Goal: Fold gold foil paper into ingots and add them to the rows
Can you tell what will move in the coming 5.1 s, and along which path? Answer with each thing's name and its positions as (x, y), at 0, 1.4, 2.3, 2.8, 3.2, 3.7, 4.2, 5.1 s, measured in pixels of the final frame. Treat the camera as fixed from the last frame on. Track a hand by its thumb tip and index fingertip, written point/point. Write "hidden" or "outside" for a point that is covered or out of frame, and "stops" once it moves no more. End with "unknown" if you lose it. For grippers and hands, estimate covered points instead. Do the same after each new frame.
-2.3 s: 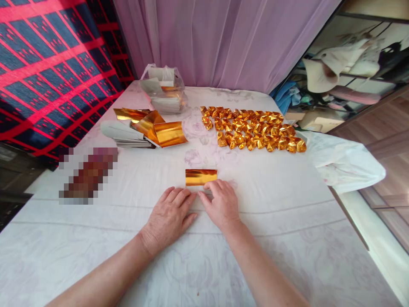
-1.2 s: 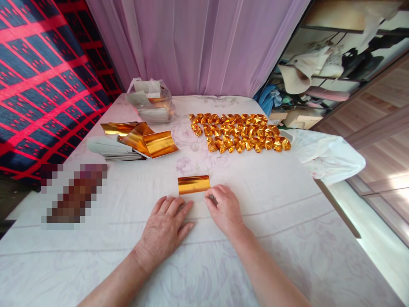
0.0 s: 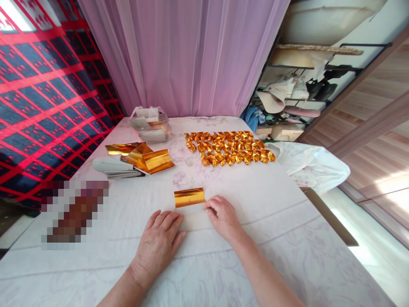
left hand: (182, 230)/(183, 219) (177, 227)/(178, 219) (177, 216)/(180, 205) (180, 216)/(180, 207) (181, 214)/(180, 210) (182, 216)/(182, 205) (181, 217)/(181, 206) (178, 215)/(180, 208)
right hand: (211, 210)/(204, 211) (208, 206)/(203, 208) (212, 204)/(205, 197) (214, 206)/(203, 199) (214, 211)/(203, 202) (206, 213)/(203, 206) (207, 214)/(206, 209) (210, 215)/(204, 211)

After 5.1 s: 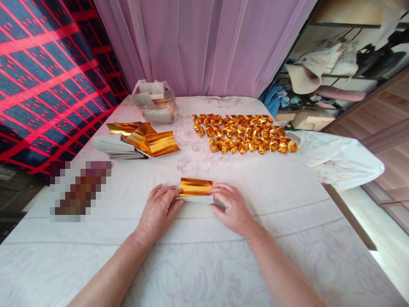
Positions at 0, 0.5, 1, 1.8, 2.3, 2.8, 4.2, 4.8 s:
gold foil paper sheet with white back: (196, 190) (198, 192) (195, 198) (192, 199) (191, 196) (197, 194) (192, 195) (193, 193)
left hand: (180, 201)/(182, 194) (179, 200)/(180, 197) (178, 198)/(177, 189) (178, 196)/(175, 193) (185, 180)/(188, 177) (198, 180)/(203, 180) (177, 208)/(185, 206) (179, 213)/(180, 207)
right hand: (214, 203)/(208, 200) (216, 197)/(214, 197) (213, 200)/(211, 187) (211, 203)/(209, 199) (213, 200)/(212, 196) (215, 204)/(206, 202) (206, 209)/(197, 206) (208, 204)/(201, 202)

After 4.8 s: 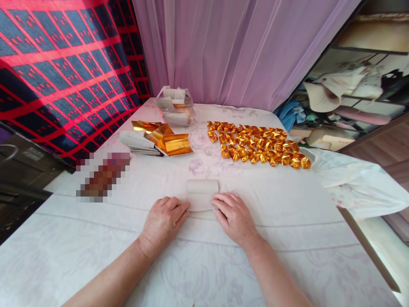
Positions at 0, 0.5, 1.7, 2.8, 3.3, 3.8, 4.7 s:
left hand: (187, 211)/(188, 205) (188, 209)/(189, 207) (209, 235)/(209, 211) (210, 240)/(208, 209) (209, 239)/(209, 209) unknown
right hand: (216, 207)/(209, 203) (217, 208)/(212, 206) (218, 199)/(217, 203) (217, 197)/(220, 202) (217, 197)/(220, 202) (218, 197)/(220, 201) (218, 197)/(216, 198)

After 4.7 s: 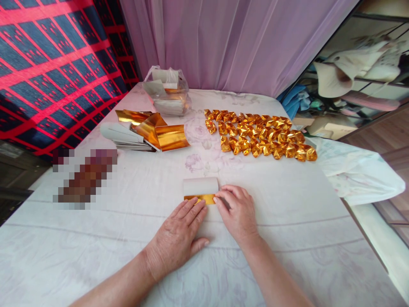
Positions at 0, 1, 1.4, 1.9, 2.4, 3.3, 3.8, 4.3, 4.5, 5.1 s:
left hand: (209, 241)/(209, 210) (208, 239)/(206, 210) (208, 239)/(207, 210) (207, 237)/(207, 209) (206, 235)/(208, 207) (201, 231)/(200, 209) (199, 230)/(199, 208) (195, 225)/(196, 211) (192, 223)/(193, 211) (188, 219)/(190, 212)
right hand: (217, 196)/(216, 197) (221, 198)/(216, 196) (221, 197)/(215, 193) (215, 198)/(209, 197) (209, 200)/(207, 198) (208, 201)/(207, 199) (204, 201)/(206, 199) (209, 199)/(204, 199) (211, 200)/(204, 199) (199, 202)/(205, 199)

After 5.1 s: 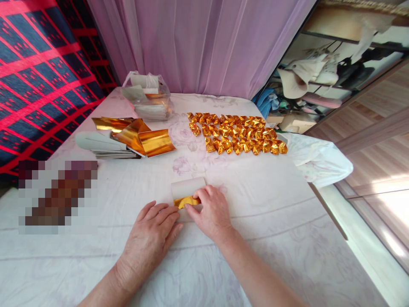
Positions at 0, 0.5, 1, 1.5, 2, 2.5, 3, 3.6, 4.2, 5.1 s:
left hand: (179, 223)/(181, 215) (180, 223)/(183, 213) (184, 225)/(183, 211) (178, 222)/(177, 213) (183, 225)/(184, 209) (178, 221)/(180, 211) (177, 220)/(180, 211) (178, 221)/(181, 211) (183, 227)/(184, 214) (184, 216)/(187, 209)
right hand: (189, 204)/(194, 200) (194, 203)/(195, 201) (194, 202)/(195, 201) (195, 203)/(195, 202) (190, 204)/(194, 202) (202, 201)/(196, 201) (214, 202)/(199, 202) (197, 200)/(196, 200) (212, 192)/(206, 192) (190, 212)/(185, 205)

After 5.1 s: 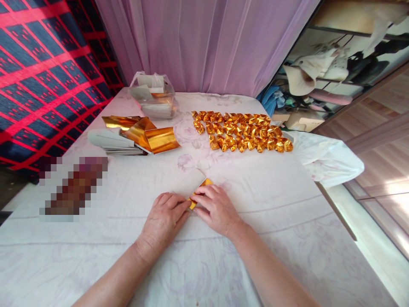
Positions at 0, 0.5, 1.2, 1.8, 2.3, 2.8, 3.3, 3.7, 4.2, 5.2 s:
left hand: (189, 210)/(192, 204) (188, 206)/(191, 203) (184, 203)/(189, 201) (185, 203)/(190, 198) (184, 201)/(187, 201) (183, 201)/(187, 201) (181, 202)/(187, 201) (186, 204)/(187, 203) stops
right hand: (194, 207)/(190, 200) (192, 203)/(190, 200) (195, 200)/(192, 202) (196, 199)/(193, 200) (192, 202)/(190, 202) (193, 201)/(192, 203) (197, 205)/(193, 207) (207, 193)/(203, 190) (206, 192)/(203, 188) (210, 191)/(208, 183)

